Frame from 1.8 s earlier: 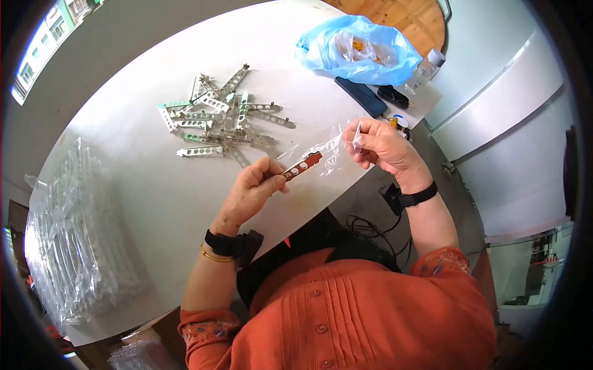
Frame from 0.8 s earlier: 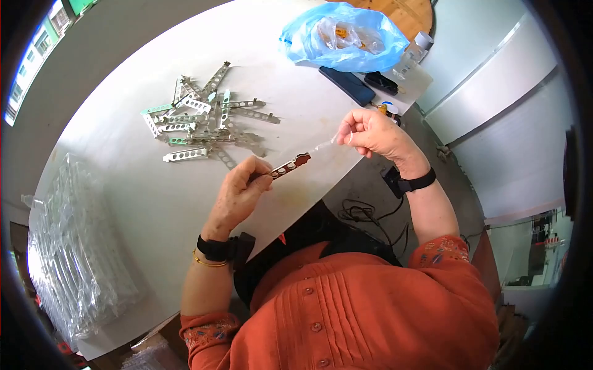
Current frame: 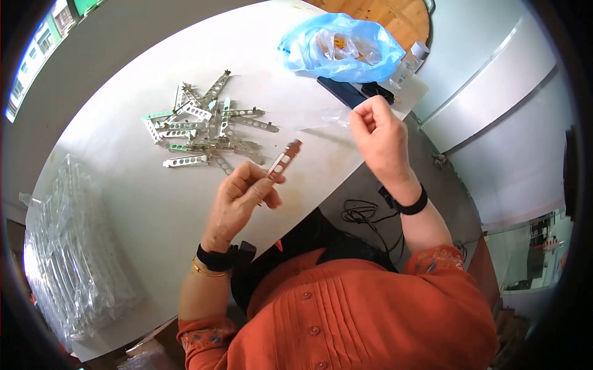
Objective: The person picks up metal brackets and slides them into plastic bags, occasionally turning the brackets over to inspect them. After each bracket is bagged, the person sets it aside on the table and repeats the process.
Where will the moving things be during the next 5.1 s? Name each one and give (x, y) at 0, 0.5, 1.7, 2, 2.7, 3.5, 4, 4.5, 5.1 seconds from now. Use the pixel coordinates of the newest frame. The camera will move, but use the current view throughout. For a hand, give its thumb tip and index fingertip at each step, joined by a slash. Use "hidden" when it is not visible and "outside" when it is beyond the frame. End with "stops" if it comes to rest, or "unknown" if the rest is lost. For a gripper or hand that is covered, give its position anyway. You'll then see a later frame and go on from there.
pair of perforated metal brackets: (279, 167) (273, 174) (281, 173) (284, 170) (297, 169) (293, 170) (300, 170) (283, 165) (289, 177)
small clear plastic bag: (330, 118) (284, 134) (290, 161) (289, 160) (300, 162) (297, 163) (306, 167) (287, 163) (292, 173)
left hand: (267, 180)/(266, 182) (271, 181)/(270, 189) (272, 190)/(274, 181) (272, 199)/(281, 183) (277, 194)/(280, 183) (278, 187)/(276, 178) (287, 205)/(290, 180) (263, 175)/(269, 166) (275, 194)/(277, 182)
right hand: (352, 116)/(360, 117) (304, 140)/(310, 141) (278, 201)/(281, 200) (284, 202)/(286, 201) (288, 205)/(289, 201) (284, 203)/(288, 201) (281, 203)/(281, 200) (333, 155)/(331, 141) (333, 162)/(333, 154)

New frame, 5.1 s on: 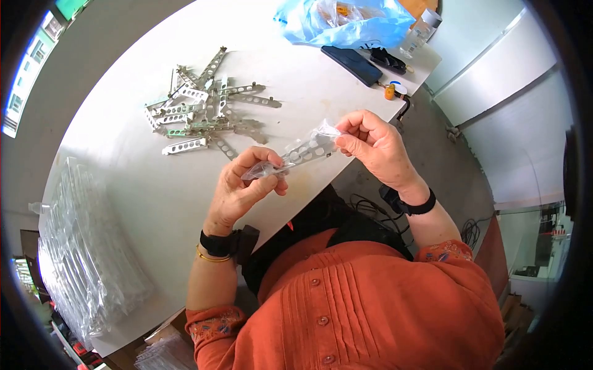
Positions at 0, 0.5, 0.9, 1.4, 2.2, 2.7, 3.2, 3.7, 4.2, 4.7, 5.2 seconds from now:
pair of perforated metal brackets: (292, 158) (293, 159) (300, 157) (305, 154) (297, 163) (303, 180) (304, 179) (302, 170) (302, 164) (317, 158) (284, 156)
small clear plastic bag: (295, 154) (296, 157) (301, 156) (306, 153) (297, 162) (303, 180) (304, 178) (302, 170) (302, 164) (314, 159) (284, 152)
left hand: (276, 178)/(278, 164) (272, 169)/(273, 166) (279, 173)/(276, 151) (272, 166)/(277, 148) (259, 158)/(274, 159) (265, 173)/(276, 180) (262, 172)/(273, 178) (264, 174)/(269, 169) (266, 166)/(265, 170) (255, 161)/(258, 144) (283, 169)/(284, 169)
right hand: (340, 139)/(340, 131) (335, 149)/(331, 134) (339, 148)/(338, 135) (346, 141)/(346, 133) (338, 149)/(339, 142) (338, 169)/(341, 163) (339, 165)/(339, 161) (338, 161)/(337, 157) (334, 154)/(334, 150) (338, 151)/(340, 146) (310, 143)/(309, 131)

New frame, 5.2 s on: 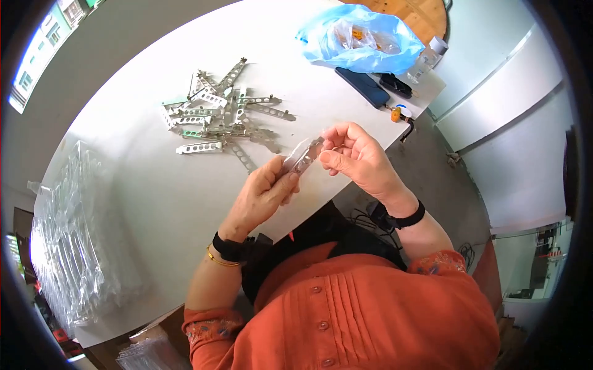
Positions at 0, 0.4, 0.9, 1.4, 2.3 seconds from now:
pair of perforated metal brackets: (299, 164) (297, 161) (299, 164) (303, 176) (311, 171)
small clear plastic bag: (299, 160) (296, 158) (302, 160) (304, 177) (314, 171)
right hand: (325, 153)/(324, 142) (323, 147)/(320, 149) (318, 165)/(320, 166) (317, 169)/(315, 168) (330, 159)/(329, 158)

